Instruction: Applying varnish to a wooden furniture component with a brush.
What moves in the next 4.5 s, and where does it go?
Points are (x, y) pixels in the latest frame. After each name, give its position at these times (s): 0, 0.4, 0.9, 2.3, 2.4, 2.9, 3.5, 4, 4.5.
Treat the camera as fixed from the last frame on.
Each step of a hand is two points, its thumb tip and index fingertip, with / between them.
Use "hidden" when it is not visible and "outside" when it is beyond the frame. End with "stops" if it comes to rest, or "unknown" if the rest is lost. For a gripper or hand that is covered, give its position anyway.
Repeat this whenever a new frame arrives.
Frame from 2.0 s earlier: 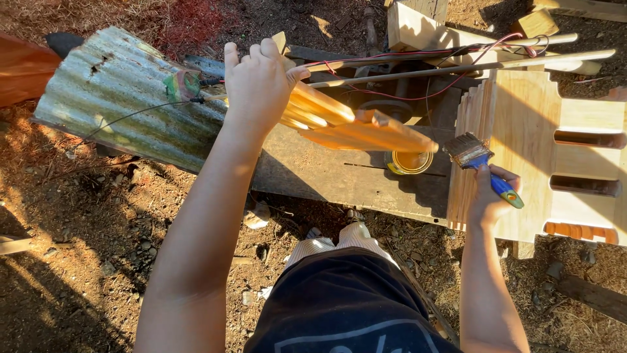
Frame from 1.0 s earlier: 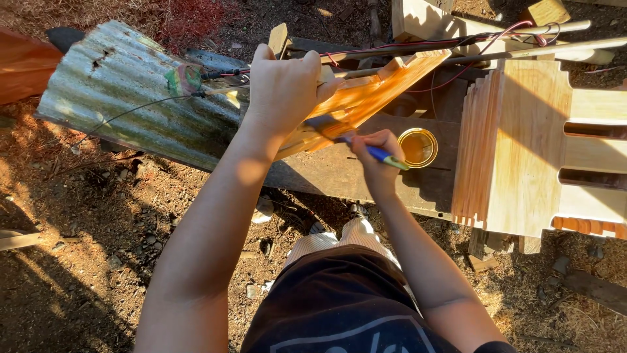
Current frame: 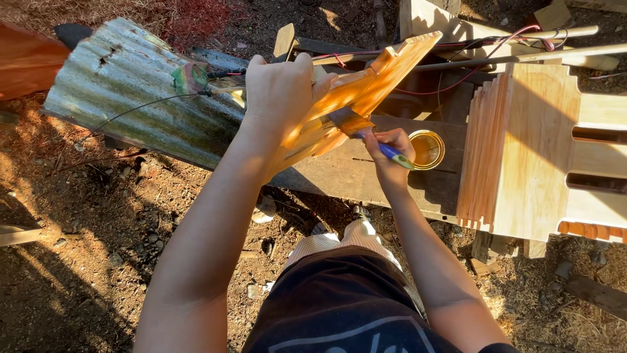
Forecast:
slatted wooden furniture panel: (333, 103) (323, 106) (321, 101) (305, 86) (305, 82) (299, 83) (300, 89) (301, 88) (301, 95)
blue-handled paintbrush: (366, 136) (369, 128) (368, 108) (340, 70) (345, 68) (353, 70) (332, 83) (350, 46) (361, 52)
left hand: (334, 77)/(302, 82) (330, 54)/(299, 65) (318, 4)/(288, 24) outside/(257, 12) outside/(255, 11) outside/(245, 17) outside/(250, 26) (271, 10)/(251, 39) (279, 23)/(260, 47)
right hand: (369, 136)/(379, 142) (382, 133)/(385, 133) (385, 118)/(385, 115) (352, 82)/(353, 95) (356, 76)/(359, 77) (364, 78)/(367, 77) (338, 92)/(340, 91) (360, 48)/(367, 43) (377, 46)/(384, 42)

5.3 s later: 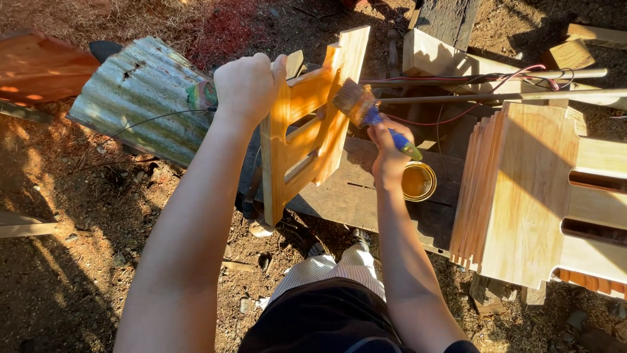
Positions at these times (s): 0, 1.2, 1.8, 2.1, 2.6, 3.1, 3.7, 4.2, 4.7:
blue-handled paintbrush: (372, 117) (365, 118) (355, 107) (353, 108) (354, 121) (348, 125) (352, 117) (359, 123) (344, 155)
left hand: (284, 57)/(263, 78) (298, 23)/(277, 51) (297, 17)/(278, 45) (295, 19)/(274, 45) (292, 23)/(270, 52) (297, 25)/(273, 50) (291, 30)/(271, 58) (288, 39)/(268, 62) (289, 65)/(276, 82)
right hand: (382, 128)/(386, 126) (376, 120)/(375, 120) (366, 109)/(371, 109) (370, 116)/(374, 116) (364, 126)/(367, 126) (362, 128)/(365, 128) (368, 121)/(370, 121) (372, 117)/(376, 119) (354, 148)/(359, 149)

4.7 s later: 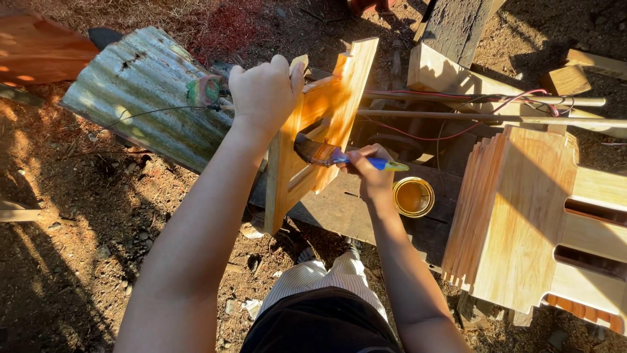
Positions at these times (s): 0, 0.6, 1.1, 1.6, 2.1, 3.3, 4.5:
slatted wooden furniture panel: (312, 135) (322, 147) (319, 150) (315, 153) (309, 153) (316, 158) (314, 149)
blue-handled paintbrush: (345, 158) (366, 167) (366, 172) (347, 182) (352, 195) (341, 191) (348, 187)
left hand: (299, 63)/(283, 79) (311, 76)/(313, 85) (303, 85)/(308, 93) (304, 90)/(308, 97) (295, 93)/(299, 97) (312, 112)/(316, 116) (314, 103)/(319, 109)
right hand: (356, 151)/(360, 153) (380, 167)/(383, 169) (370, 164)/(373, 165) (351, 175)/(357, 180) (357, 189)/(362, 194) (345, 185)/(348, 189) (351, 183)/(355, 187)

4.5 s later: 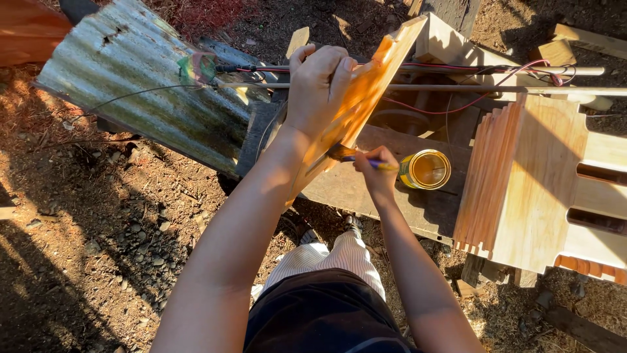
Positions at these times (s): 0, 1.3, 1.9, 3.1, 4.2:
slatted wooden furniture panel: (345, 110) (352, 107) (321, 112) (309, 115) (336, 105)
blue-handled paintbrush: (359, 159) (354, 173) (347, 184) (333, 188) (360, 167)
left hand: (348, 60)/(350, 68) (356, 54)/(357, 61) (285, 23)/(292, 39) (248, 35)/(259, 46) (309, 24)/(312, 35)
right hand: (362, 154)/(366, 159) (361, 170)/(366, 169) (355, 185)/(361, 181) (338, 196)/(342, 191) (371, 163)/(376, 164)

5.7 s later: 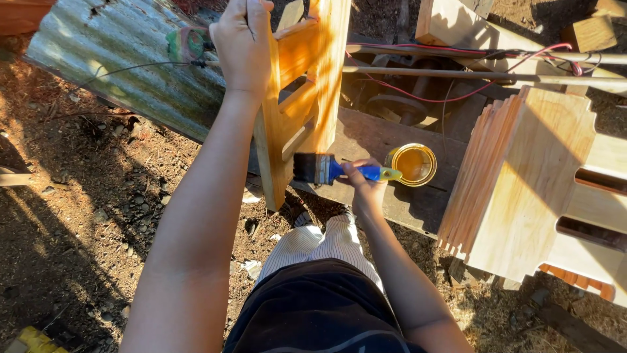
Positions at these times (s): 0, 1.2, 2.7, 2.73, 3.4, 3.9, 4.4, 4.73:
slatted wooden furniture panel: (297, 103) (297, 101) (299, 96) (299, 96) (298, 97) (275, 99) (269, 101) (269, 101)
blue-handled paintbrush: (341, 171) (354, 132) (352, 130) (348, 136) (349, 147) (337, 140) (328, 136) (328, 143)
left hand: outside/(266, 4) outside outside outside outside outside outside outside
right hand: (346, 168)/(350, 168) (370, 137)/(376, 139) (364, 129)/(372, 133) (361, 132)/(369, 137) (366, 149)/(362, 150) (352, 135)/(347, 136) (343, 133)/(342, 136) (343, 139)/(341, 141)

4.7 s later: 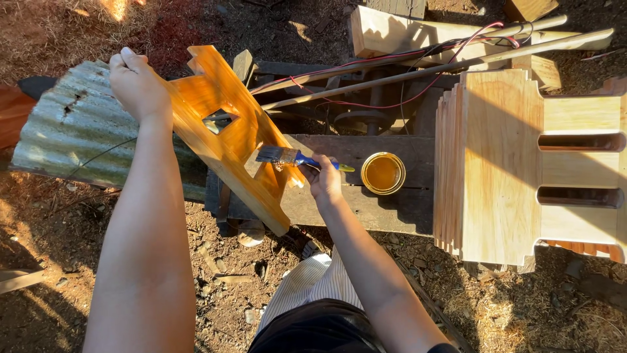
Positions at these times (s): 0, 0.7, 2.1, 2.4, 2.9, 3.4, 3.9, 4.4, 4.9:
slatted wooden furniture panel: (235, 137) (237, 133) (235, 130) (243, 121) (249, 121) stops
blue-handled paintbrush: (302, 160) (297, 154) (394, 135) (331, 202) (289, 166) (276, 170) (279, 189) (303, 175) (313, 182)
left hand: (124, 48)/(141, 59) (127, 45)/(145, 57) (124, 54)/(127, 60) (132, 53)/(120, 62) (163, 63)/(138, 67) (160, 67)/(130, 74) (171, 74)/(129, 77) (182, 75)/(144, 76) (186, 69)/(149, 70)
right hand: (315, 153)/(314, 155) (310, 149)/(307, 152) (413, 149)/(415, 150) (341, 206)/(347, 203) (286, 166)/(290, 169) (272, 173)/(276, 173) (274, 199)/(275, 196) (301, 188)/(303, 187) (318, 195)/(309, 194)

